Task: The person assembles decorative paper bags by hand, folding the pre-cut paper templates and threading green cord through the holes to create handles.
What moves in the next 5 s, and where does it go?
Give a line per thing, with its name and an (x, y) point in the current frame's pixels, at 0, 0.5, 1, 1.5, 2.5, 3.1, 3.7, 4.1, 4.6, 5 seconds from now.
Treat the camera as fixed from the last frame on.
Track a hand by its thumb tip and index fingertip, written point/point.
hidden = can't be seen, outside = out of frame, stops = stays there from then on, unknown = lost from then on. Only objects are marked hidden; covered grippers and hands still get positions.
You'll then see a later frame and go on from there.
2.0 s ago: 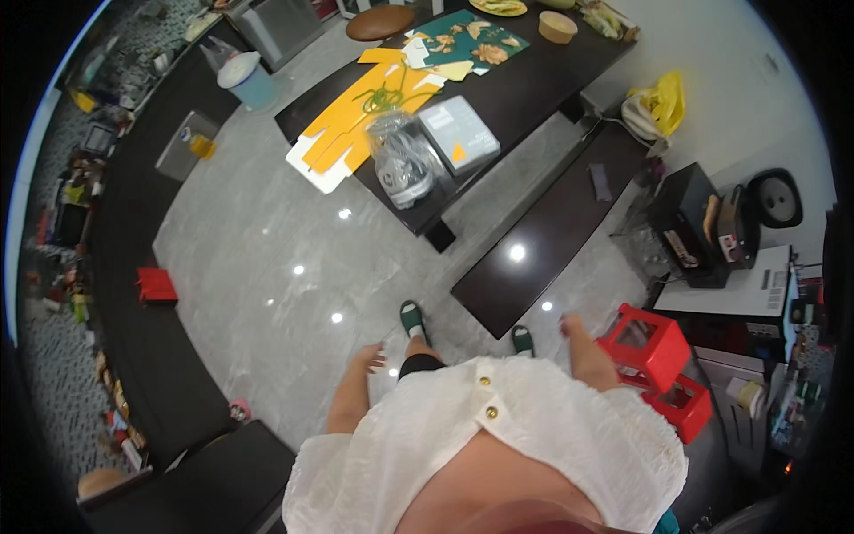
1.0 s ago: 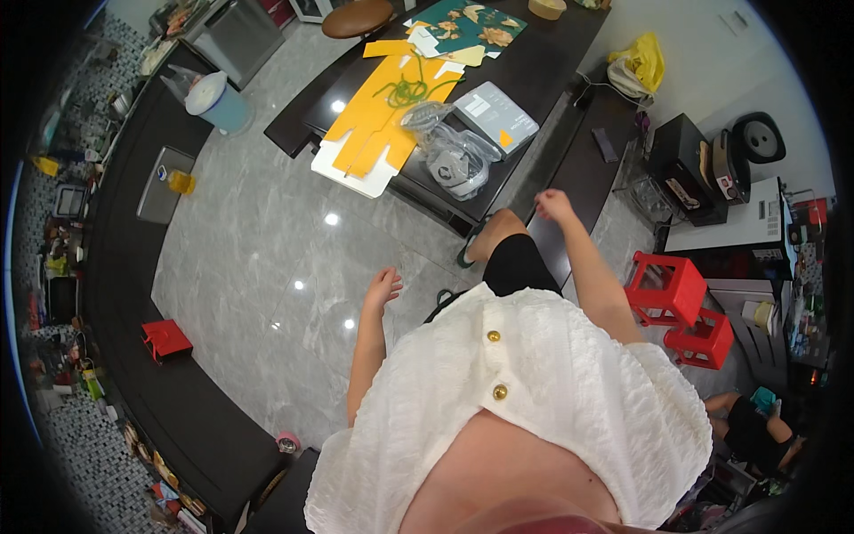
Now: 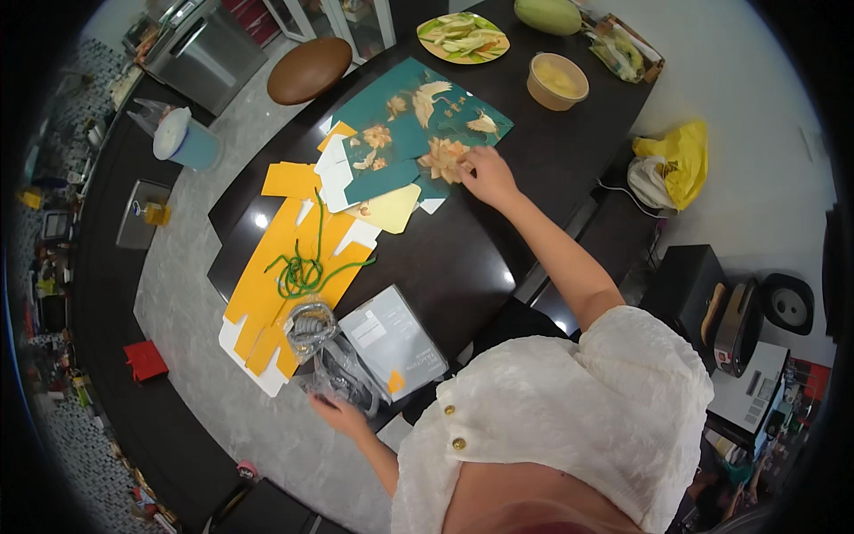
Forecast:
teal paper bag template with lotus and crane print: (430, 127) (428, 126) (428, 123) (412, 118) (440, 119) (470, 146) (446, 244) (432, 242) (416, 233) (414, 244)
left hand: (326, 394)/(310, 392) (324, 430)/(305, 427) (411, 322)/(381, 313) (461, 208)/(429, 186) (449, 202)/(424, 182) (402, 208)/(429, 191) (422, 286)/(427, 256) (406, 293)/(427, 254) (468, 284)/(436, 248) (470, 299)/(436, 254)
right hand: (457, 168)/(461, 161) (453, 161)/(456, 135) (438, 155)/(440, 140) (463, 113)/(481, 95) (483, 79)/(482, 67) (563, 112)/(556, 103) (479, 298)/(458, 267) (485, 269)/(460, 275) (482, 283)/(464, 258) (483, 295)/(463, 256)

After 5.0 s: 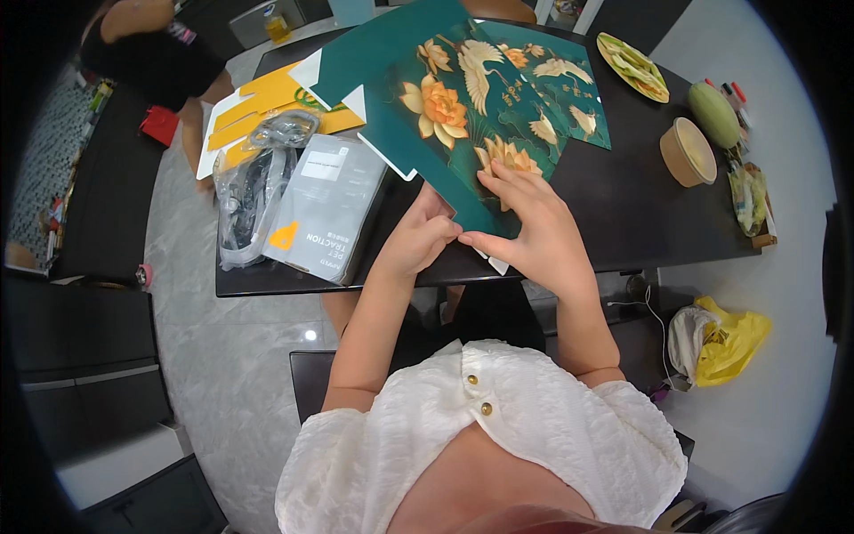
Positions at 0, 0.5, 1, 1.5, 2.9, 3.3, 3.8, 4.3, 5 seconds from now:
teal paper bag template with lotus and crane print: (451, 117) (450, 119) (451, 116) (433, 96) (517, 121) (567, 130) (580, 208) (569, 163) (516, 203)
left hand: (455, 231)/(462, 161) (441, 194)/(443, 157) (456, 204)/(447, 160) (481, 197)/(466, 154) (451, 251)/(416, 158) (509, 143)/(505, 21) (508, 228)/(562, 108) (487, 214)/(538, 184) (452, 264)/(482, 248)
right hand: (475, 235)/(490, 174) (458, 226)/(471, 184) (473, 225)/(462, 183) (514, 210)/(494, 180) (585, 186)/(578, 137) (640, 227)/(633, 172) (669, 284)/(646, 251) (659, 299)/(643, 266) (610, 194)/(616, 185)

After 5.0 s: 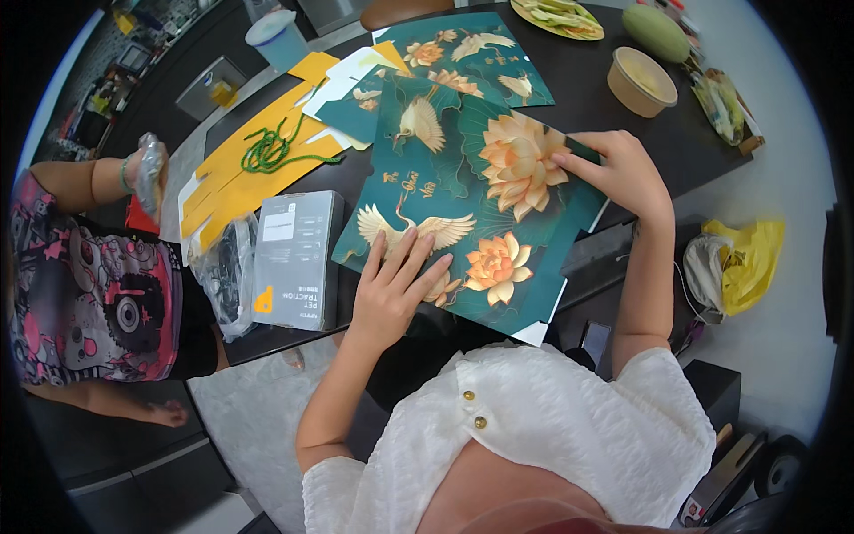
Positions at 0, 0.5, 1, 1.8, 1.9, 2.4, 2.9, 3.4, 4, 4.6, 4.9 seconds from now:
teal paper bag template with lotus and crane print: (464, 200) (488, 65) (449, 139) (450, 200) (442, 199) (440, 188) (443, 141) (353, 89) (354, 117) (348, 137) (346, 133)
left hand: (423, 278)/(447, 254) (401, 188)/(300, 148) (273, 164)/(326, 125) (356, 219)/(363, 194) (357, 221)/(362, 196) (380, 237)/(325, 188) (319, 168)/(326, 159) (274, 151)/(263, 131) (275, 191)/(172, 191) (256, 207)/(206, 157) (267, 219)/(224, 156)
right hand: (559, 157)/(566, 144) (634, 123)/(626, 119) (597, 141)/(580, 131) (576, 122)/(568, 92) (580, 121)/(572, 93) (555, 187)/(549, 139) (564, 91)/(550, 94) (477, 39)/(464, 23) (479, 61)/outside (512, 71)/(492, 29) (584, 23)/(502, 35)

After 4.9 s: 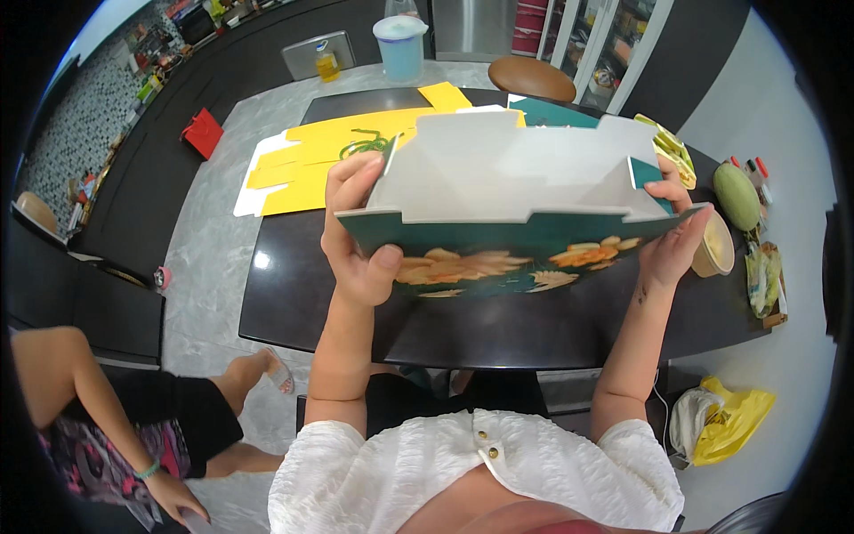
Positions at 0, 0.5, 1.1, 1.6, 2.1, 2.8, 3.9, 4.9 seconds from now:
teal paper bag template with lotus and crane print: (507, 214) (506, 224) (527, 231) (524, 250) (525, 248) (517, 257) (531, 300) (514, 284)
left hand: (403, 253)/(374, 158) (358, 217)/(404, 183) (372, 189)/(384, 161) (435, 229)/(435, 147) (454, 213)/(481, 133) (410, 213)/(406, 160) (453, 321)/(532, 229) (487, 200)/(536, 169)
right hand: (709, 209)/(648, 187) (675, 196)/(641, 181) (657, 193)/(633, 175) (643, 197)/(641, 148) (648, 203)/(634, 158) (654, 206)/(653, 173) (605, 280)/(601, 232) (598, 203)/(601, 183)

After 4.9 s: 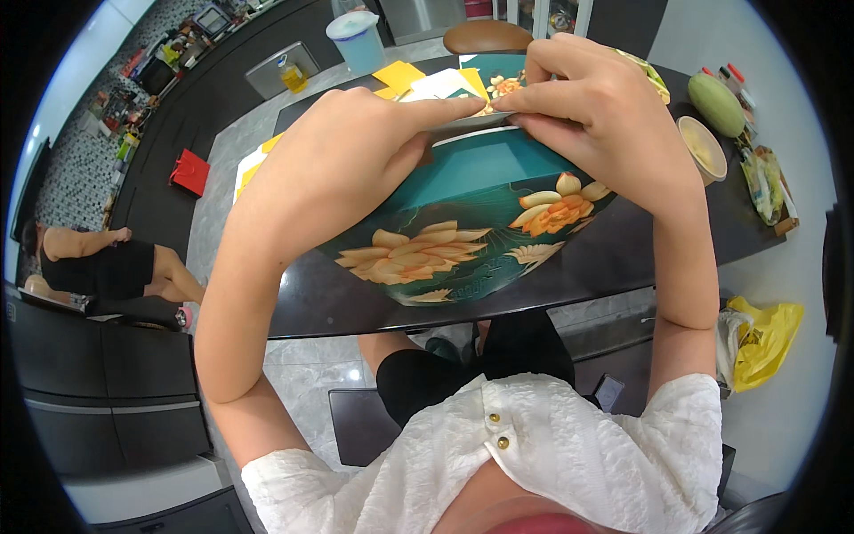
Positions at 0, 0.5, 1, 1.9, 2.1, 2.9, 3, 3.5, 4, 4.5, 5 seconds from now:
teal paper bag template with lotus and crane print: (467, 214) (471, 214) (481, 204) (466, 212) (463, 210) (471, 208) (471, 211) (477, 201) (489, 196) (494, 194) (509, 140)
left hand: (418, 142)/(460, 102) (425, 135)/(455, 102) (443, 139)/(462, 97) (388, 185)/(395, 147) (409, 185)/(423, 148) (456, 184)/(470, 137) (454, 164)/(452, 135) (461, 139)/(457, 127) (469, 151)/(470, 131) (440, 143)/(453, 115) (443, 179)/(385, 64)
right hand: (531, 115)/(525, 95) (520, 120)/(508, 99) (525, 121)/(502, 96) (582, 139)/(547, 106) (588, 142)/(553, 110) (571, 127)/(540, 105) (560, 113)/(537, 91) (580, 103)/(562, 82) (595, 98)/(572, 66) (601, 99)/(579, 83) (659, 74)/(637, 44)

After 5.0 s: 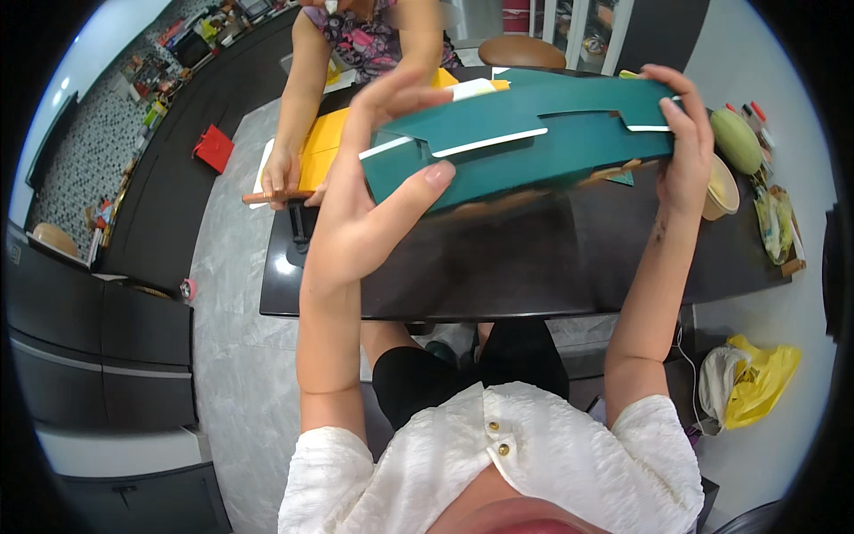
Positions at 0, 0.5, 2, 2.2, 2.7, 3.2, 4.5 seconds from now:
teal paper bag template with lotus and crane print: (520, 147) (543, 133) (487, 133) (490, 133) (496, 143) (494, 144) (516, 137)
left hand: (459, 170)/(418, 68) (486, 165)/(447, 79) (465, 184)/(437, 120) (458, 172)/(441, 122) (444, 157)/(436, 129) (447, 154)/(430, 144) (437, 153)/(426, 126)
right hand: (663, 98)/(646, 70) (614, 166)/(639, 117) (497, 185)/(484, 125) (499, 201)/(479, 145) (487, 175)/(471, 135) (493, 169)/(478, 130) (578, 209)/(573, 171)

